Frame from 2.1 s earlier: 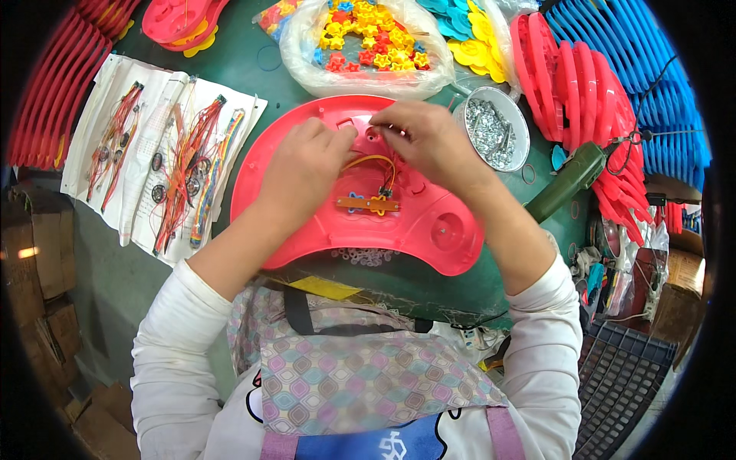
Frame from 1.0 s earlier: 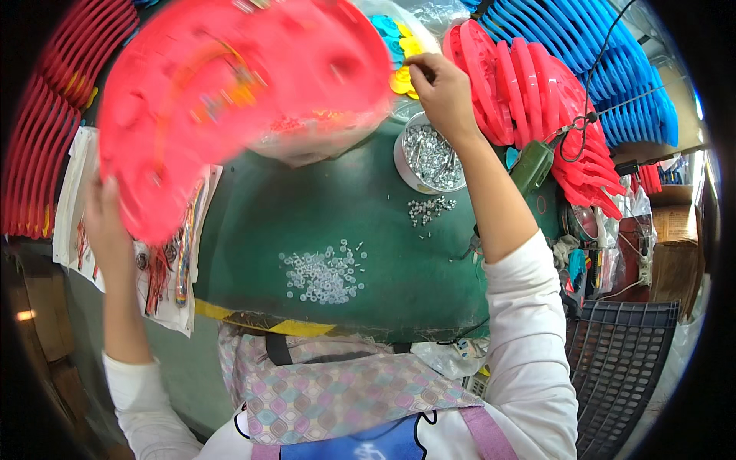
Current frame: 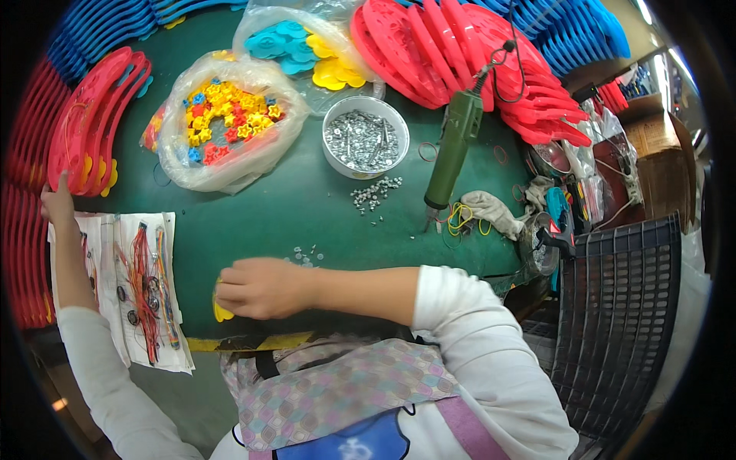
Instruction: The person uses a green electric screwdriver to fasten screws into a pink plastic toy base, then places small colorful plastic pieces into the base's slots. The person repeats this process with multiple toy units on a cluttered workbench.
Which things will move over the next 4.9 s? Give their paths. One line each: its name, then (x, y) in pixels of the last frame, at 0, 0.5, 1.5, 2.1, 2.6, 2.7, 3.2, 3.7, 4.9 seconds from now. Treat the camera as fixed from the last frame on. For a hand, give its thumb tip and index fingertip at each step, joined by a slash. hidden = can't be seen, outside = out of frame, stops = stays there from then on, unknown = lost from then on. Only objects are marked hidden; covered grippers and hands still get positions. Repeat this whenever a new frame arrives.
pink plastic toy base: (500, 48) (500, 48) (500, 48) (501, 43) (594, 52) (625, 103) (269, 169) (290, 252) (274, 253)
blue plastic flower disc: (464, 123) (475, 128) (369, 274) (369, 274) (369, 274) (369, 274) (369, 274) hidden hidden
left hand: (58, 173)/(54, 176) outside/(54, 239) outside (351, 321)/(324, 259) (358, 305)/(341, 240) (369, 305)/(342, 225) (189, 296)/(184, 253) (202, 289)/(187, 265) (254, 305)/(249, 287)
right hand: (246, 312)/(226, 303) (474, 134)/(479, 123) (510, 92)/(514, 82) (478, 57)/(496, 45) (583, 50)/(583, 60) (576, 78)/(592, 85) (487, 206)/(443, 171) (378, 261)/(379, 232) (354, 211)/(354, 173)

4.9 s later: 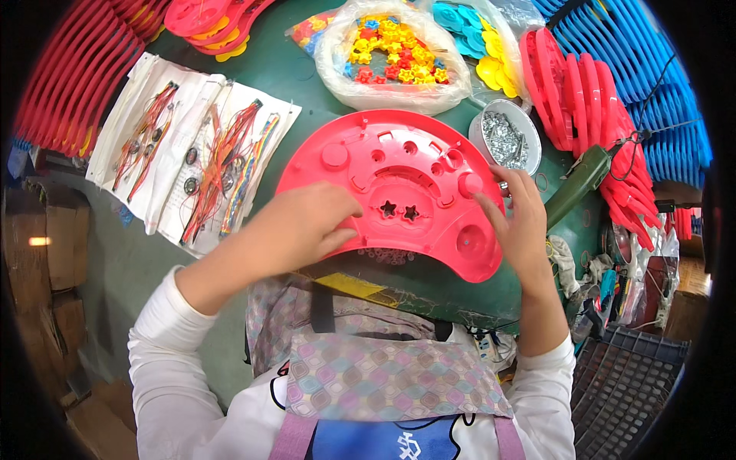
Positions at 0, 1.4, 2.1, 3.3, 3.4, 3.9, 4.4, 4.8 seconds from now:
left hand: (346, 233)/(352, 213) (385, 216)/(391, 196) (417, 155)/(416, 145) (289, 43)/(286, 40) (295, 20)/(293, 20) outside unknown
right hand: (478, 198)/(494, 166) (408, 228)/(418, 219) (327, 298)/(322, 284) (183, 110)/(161, 95) (159, 101)/(124, 103) (263, 232)/(229, 226) (247, 284)/(236, 276) (244, 343)/(210, 318)

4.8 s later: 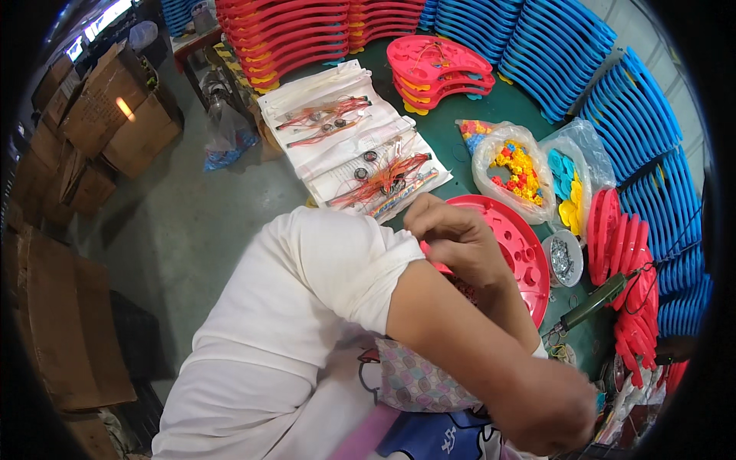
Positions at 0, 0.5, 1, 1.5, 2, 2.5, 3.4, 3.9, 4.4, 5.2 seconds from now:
left hand: outside/(552, 441) (505, 458)/(508, 450) (501, 456)/(510, 442) (525, 453)/(527, 442) outside (529, 282)/(532, 270) (436, 284)/(437, 276) (467, 277)/(473, 269) (474, 274)/(476, 267) (471, 261)/(475, 256)
right hand: (427, 258)/(409, 236) (411, 243)/(404, 230) (397, 255)/(388, 242) (380, 244)/(375, 253) (315, 297)/(313, 279) (357, 315)/(355, 304) (450, 295)/(452, 291) (500, 286)/(503, 279) (487, 283)/(492, 277) (488, 281)/(493, 277)

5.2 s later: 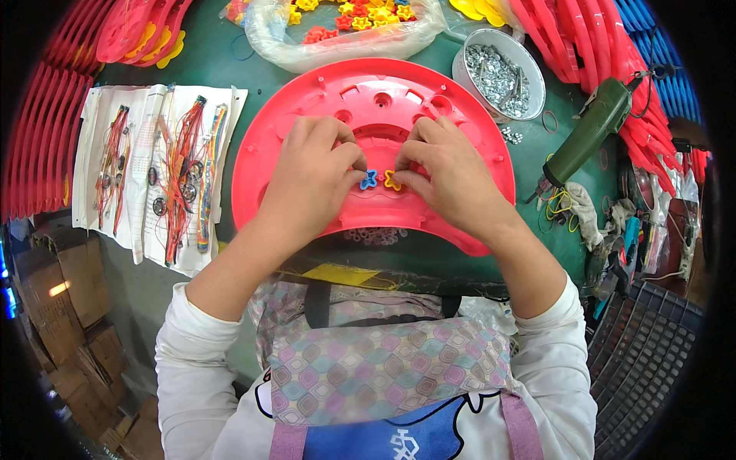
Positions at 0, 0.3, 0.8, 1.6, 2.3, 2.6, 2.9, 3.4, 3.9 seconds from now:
green electric screwdriver: (587, 132) (587, 132) (587, 131) (533, 293) (480, 253) (540, 273) (547, 281) (528, 308) (528, 278)
left hand: (355, 175)/(355, 166) (358, 176)/(357, 166) (357, 169)/(356, 163) (354, 219)/(352, 200) (339, 202)/(338, 192) (376, 235)/(378, 221) (384, 226)/(388, 219) (382, 246)/(373, 223) (184, 117)/(178, 131)
right hand: (402, 179)/(406, 168) (398, 178)/(403, 165) (603, 140)/(616, 136) (527, 369)/(505, 202) (459, 314)/(424, 157) (577, 344)/(533, 180) (581, 348)/(549, 186) (547, 406)/(513, 191) (562, 379)/(499, 157)

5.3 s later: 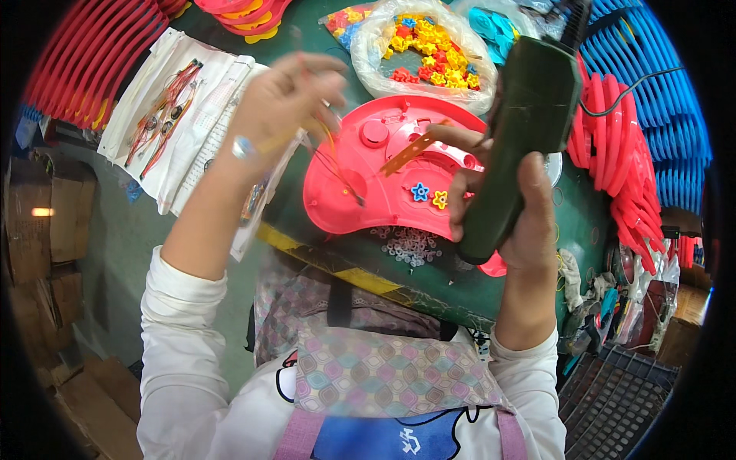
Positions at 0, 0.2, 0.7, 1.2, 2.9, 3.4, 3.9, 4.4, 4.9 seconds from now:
green electric screwdriver: (520, 149) (536, 164) (562, 187) (540, 198) (559, 220) (525, 295) (519, 292) (566, 292) (568, 253)
orange circuit board with wires and speaker: (412, 151) (439, 157) (466, 163) (443, 176) (433, 204) (433, 195) (432, 194) (451, 201) hidden
left hand: (336, 86)/(339, 76) (250, 53)/(238, 26) (401, 206)/(404, 183) (394, 192)/(400, 171) (417, 201)/(422, 191) (417, 195)/(419, 185) (417, 195)/(420, 177) (438, 240)/(445, 223) (446, 208)/(450, 198)
right hand: (535, 149)/(462, 118) (563, 148)/(498, 127) (609, 173)/(524, 151) (564, 191)/(503, 165) (589, 277)/(525, 140) (544, 355)/(505, 237) (521, 342)/(507, 231) (588, 358)/(589, 235) (579, 321)/(567, 186)

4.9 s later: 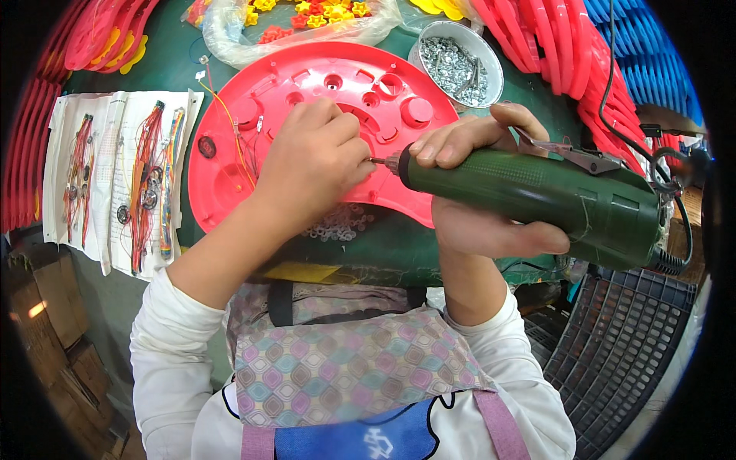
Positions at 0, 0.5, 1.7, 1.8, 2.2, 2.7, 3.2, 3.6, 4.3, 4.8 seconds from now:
green electric screwdriver: (529, 193) (516, 170) (514, 106) (512, 102) (490, 77) (446, 65) (589, 136) (568, 143) (587, 195) (578, 208)
orange circuit board with wires and speaker: hidden hidden (350, 157) (350, 159) (352, 159) (347, 158) (342, 158) (336, 159) (324, 160) (324, 160)
left hand: (363, 164)/(362, 152) (359, 163)/(355, 153) (355, 160)/(353, 147) (356, 161)/(354, 146) (357, 161)/(355, 142) (352, 162)/(349, 146) (346, 162)/(346, 149) (378, 161)/(379, 141) (437, 179)/(438, 164) (414, 188)/(419, 176)
right hand: (564, 283)/(503, 97) (531, 228)/(446, 83) (525, 158)/(416, 60) (519, 158)/(406, 61) (496, 127)/(372, 59) (473, 56)/(386, 45) (628, 183)/(538, 55) (566, 140)/(544, 97) (622, 238)/(593, 139) (603, 260)/(572, 142)

